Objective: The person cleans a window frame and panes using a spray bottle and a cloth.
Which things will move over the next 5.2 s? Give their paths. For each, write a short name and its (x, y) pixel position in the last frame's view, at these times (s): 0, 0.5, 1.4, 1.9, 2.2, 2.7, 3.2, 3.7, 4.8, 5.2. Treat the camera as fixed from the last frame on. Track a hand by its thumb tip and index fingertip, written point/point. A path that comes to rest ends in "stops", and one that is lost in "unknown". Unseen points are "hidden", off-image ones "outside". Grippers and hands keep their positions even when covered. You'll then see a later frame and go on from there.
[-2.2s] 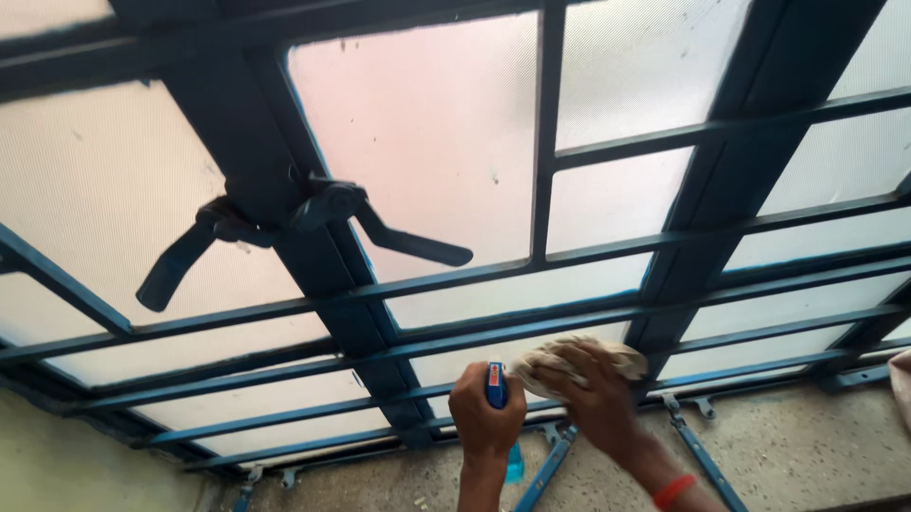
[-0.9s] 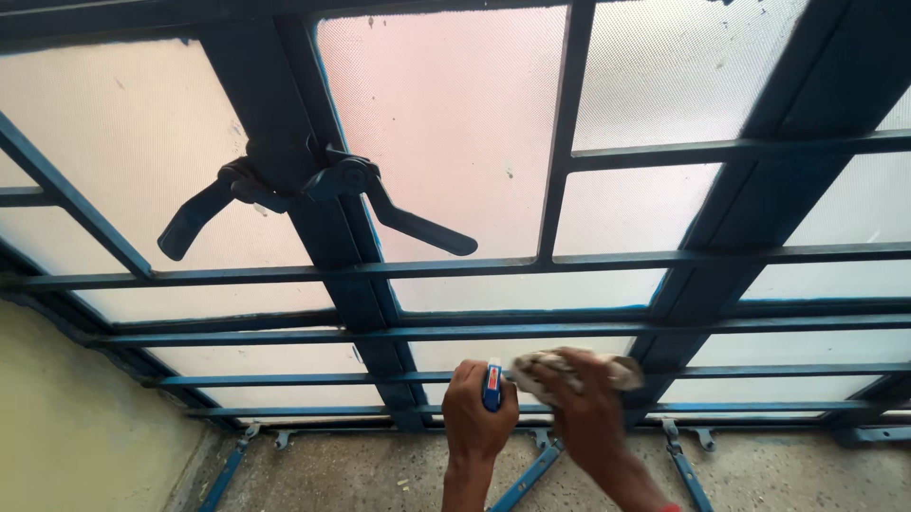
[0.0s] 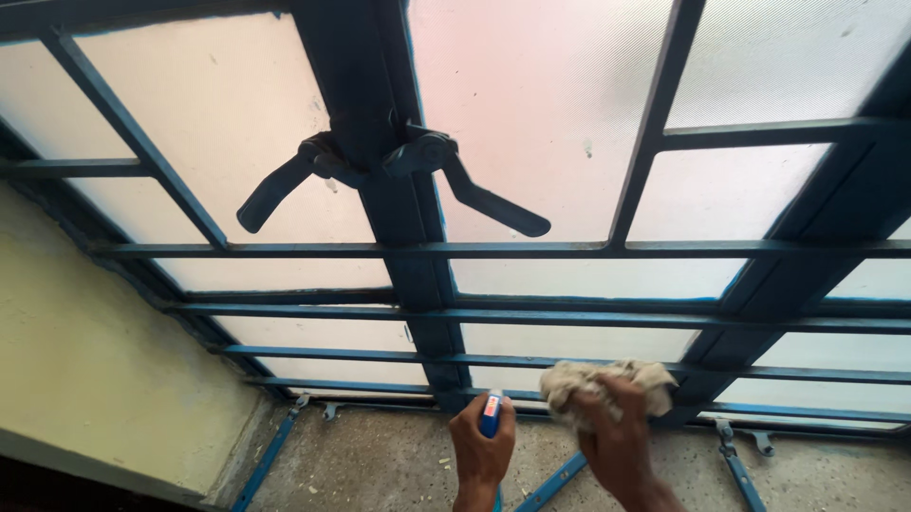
blue spray bottle: (490, 418) (519, 410) (402, 429) (418, 422) (420, 424) (414, 423) stops
crumpled beige cloth: (605, 388) (626, 413) (509, 393) (575, 395) (543, 396) (551, 385) (638, 411) (578, 418) (505, 432) (647, 437)
left hand: (505, 397)/(504, 408) (531, 400)/(524, 403) (417, 399)/(420, 412) (434, 403)/(433, 412) (436, 405)/(437, 411) (430, 405)/(430, 412) stops
right hand: (576, 414)/(570, 392) (623, 432)/(622, 399) (510, 402)/(500, 379) (559, 404)/(551, 384) (541, 408)/(529, 388) (524, 379)/(559, 374) (617, 408)/(643, 396) (588, 421)/(580, 412) (518, 422)/(529, 400) (659, 453)/(685, 442)

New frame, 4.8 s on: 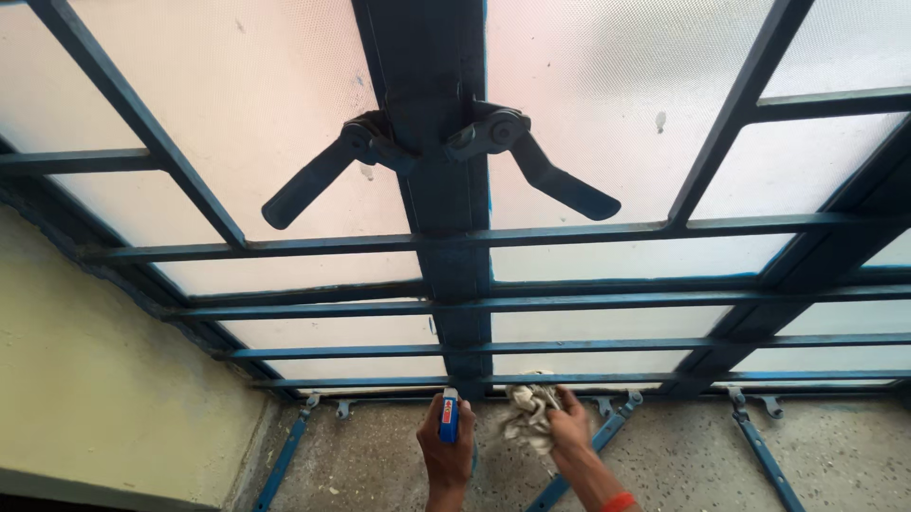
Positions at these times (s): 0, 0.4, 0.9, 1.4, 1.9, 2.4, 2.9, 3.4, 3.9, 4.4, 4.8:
blue spray bottle: (448, 420) (447, 419) (467, 408) (454, 415) (448, 420) (447, 427) (420, 412) (312, 385) (263, 386) (252, 408) (256, 411)
crumpled beige cloth: (532, 415) (682, 410) (524, 375) (619, 374) (531, 370) (582, 374) (500, 370) (440, 363) (359, 360) (294, 360) (342, 361)
left hand: (464, 399)/(463, 406) (464, 400)/(462, 407) (482, 396)/(479, 393) (473, 402)/(471, 405) (467, 403)/(466, 411) (461, 406)/(459, 414) (428, 393)/(429, 397) (318, 361)/(313, 366) (270, 369)/(272, 378) (261, 398)/(261, 391) (267, 392)/(264, 389)
right hand: (546, 405)/(553, 381) (695, 424)/(719, 411) (504, 400)/(487, 385) (592, 379)/(623, 356) (519, 391)/(517, 362) (578, 369)/(609, 359) (503, 399)/(485, 376) (428, 380)/(421, 360) (365, 377)/(334, 364) (284, 377)/(262, 358) (335, 383)/(320, 348)

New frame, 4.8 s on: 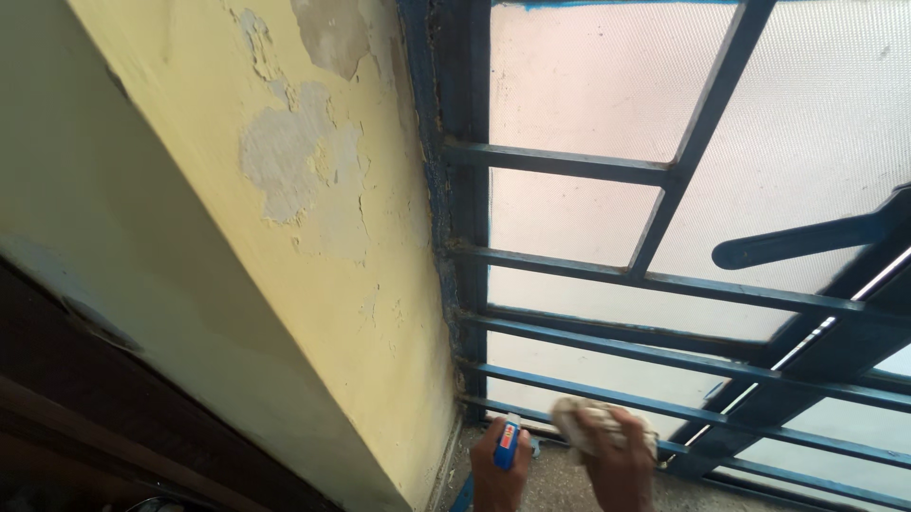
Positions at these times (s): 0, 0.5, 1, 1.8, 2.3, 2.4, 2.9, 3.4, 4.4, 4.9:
blue spray bottle: (507, 447) (508, 463) (509, 460) (511, 421) (511, 416) (512, 418) (508, 416) (501, 420) (496, 441) (539, 450)
crumpled beige cloth: (598, 425) (550, 406) (536, 415) (569, 428) (623, 444) (597, 437) (611, 445) (545, 421) (548, 425) (640, 457)
left hand: (523, 431)/(516, 426) (525, 447)/(517, 441) (525, 445)/(515, 434) (528, 417)/(524, 420) (526, 410)/(522, 420) (526, 411)/(522, 419) (522, 410)/(519, 417) (516, 416)/(514, 418) (515, 429)/(511, 433) (556, 439)/(549, 444)
right hand: (576, 444)/(582, 404) (537, 408)/(570, 395) (539, 434)/(549, 400) (535, 440)/(544, 415) (604, 455)/(624, 439) (565, 444)/(590, 426) (608, 459)/(608, 432) (538, 435)/(531, 413) (554, 446)/(550, 418) (644, 484)/(635, 448)

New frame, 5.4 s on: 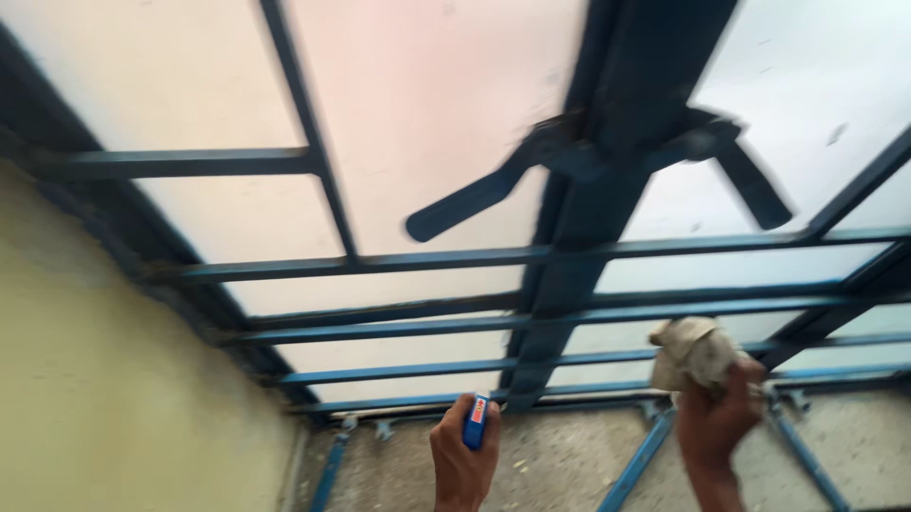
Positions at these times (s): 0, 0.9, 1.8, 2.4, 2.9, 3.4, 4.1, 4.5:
blue spray bottle: (475, 424) (642, 360) (648, 360) (647, 364) (652, 362) (647, 355) (654, 354) (655, 358)
crumpled beige cloth: (695, 356) (738, 340) (661, 313) (749, 310) (841, 311) (691, 335) (691, 333) (815, 310)
left hand: (493, 398)/(477, 395) (653, 346)/(630, 342) (656, 350)/(640, 331) (655, 353)/(640, 333) (658, 357)/(641, 333) (656, 350)/(636, 343) (659, 348)/(637, 334) (657, 348)/(633, 331)
right hand: (686, 367)/(708, 357) (695, 357)/(714, 333) (665, 333)/(665, 302) (736, 296)/(769, 284) (830, 327)/(820, 307) (669, 358)/(668, 333) (674, 345)/(675, 328) (800, 331)/(807, 306)

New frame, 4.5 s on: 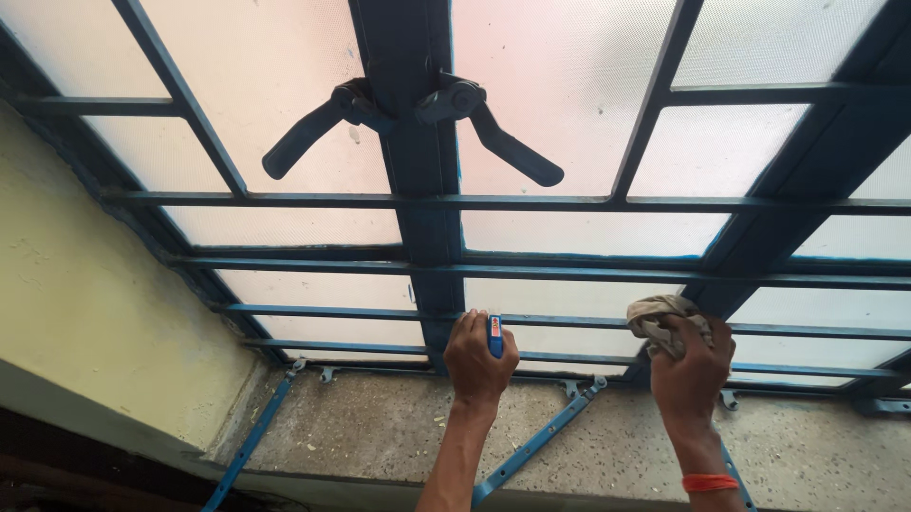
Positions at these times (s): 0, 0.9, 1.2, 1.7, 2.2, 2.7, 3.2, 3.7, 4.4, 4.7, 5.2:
blue spray bottle: (495, 337) (497, 335) (496, 339) (498, 344) (498, 344) (494, 343) (498, 346) (500, 346) (509, 344) stops
crumpled beige cloth: (666, 323) (637, 316) (524, 320) (643, 323) (608, 324) (534, 320) (573, 325) (626, 323) (552, 317) (591, 327) (545, 322)
left hand: (496, 328)/(483, 311) (501, 325)/(486, 309) (502, 333)/(487, 312) (500, 335)/(485, 312) (499, 336)/(486, 312) (497, 334)/(481, 312) (502, 339)/(488, 316) (504, 340)/(491, 314) (515, 338)/(495, 317) (512, 347)/(501, 334) (514, 337)/(497, 323)
right hand: (651, 341)/(659, 318) (628, 337)/(635, 314) (516, 342)/(518, 325) (620, 330)/(648, 313) (601, 342)/(608, 322) (530, 346)/(524, 318) (567, 336)/(561, 314) (621, 340)/(624, 316) (561, 350)/(549, 317) (579, 348)/(582, 320) (542, 338)/(543, 316)

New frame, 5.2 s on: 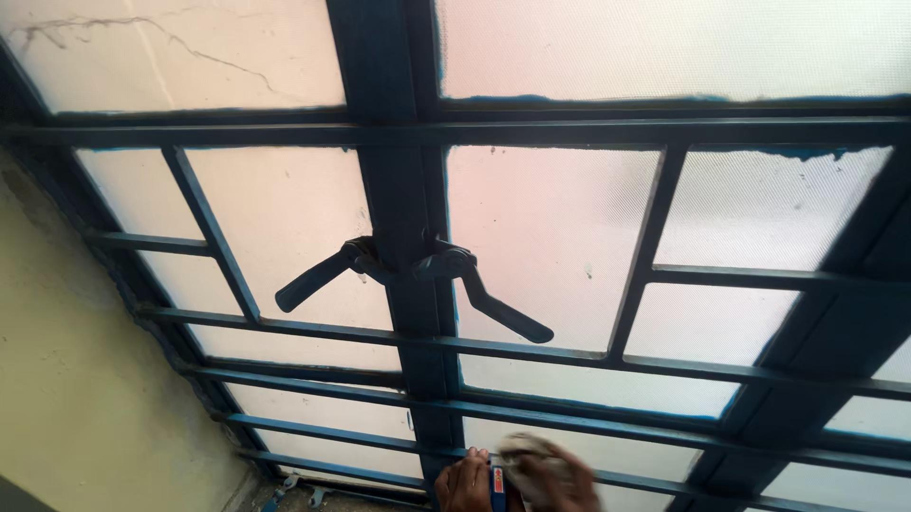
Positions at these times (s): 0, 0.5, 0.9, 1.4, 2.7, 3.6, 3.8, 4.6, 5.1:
blue spray bottle: (498, 486) (495, 490) (492, 487) (494, 482) (482, 491) (464, 496) (470, 495) (476, 490) (476, 478)
crumpled beige cloth: (534, 461) (645, 483) (530, 459) (627, 476) (578, 472) (507, 458) (611, 475) (496, 448) (659, 488)
left hand: (501, 473)/(485, 454) (503, 481)/(485, 459) (493, 472)/(479, 452) (500, 473)/(486, 463) (487, 486)/(473, 456) (469, 486)/(454, 452) (472, 485)/(456, 449) (483, 482)/(465, 454) (482, 471)/(472, 463)
right hand: (530, 479)/(532, 454) (635, 492)/(645, 468) (517, 489)/(523, 458) (618, 486)/(628, 470) (576, 504)/(577, 467) (511, 490)/(501, 463) (602, 503)/(615, 476) (498, 482)/(485, 456) (657, 504)/(660, 481)

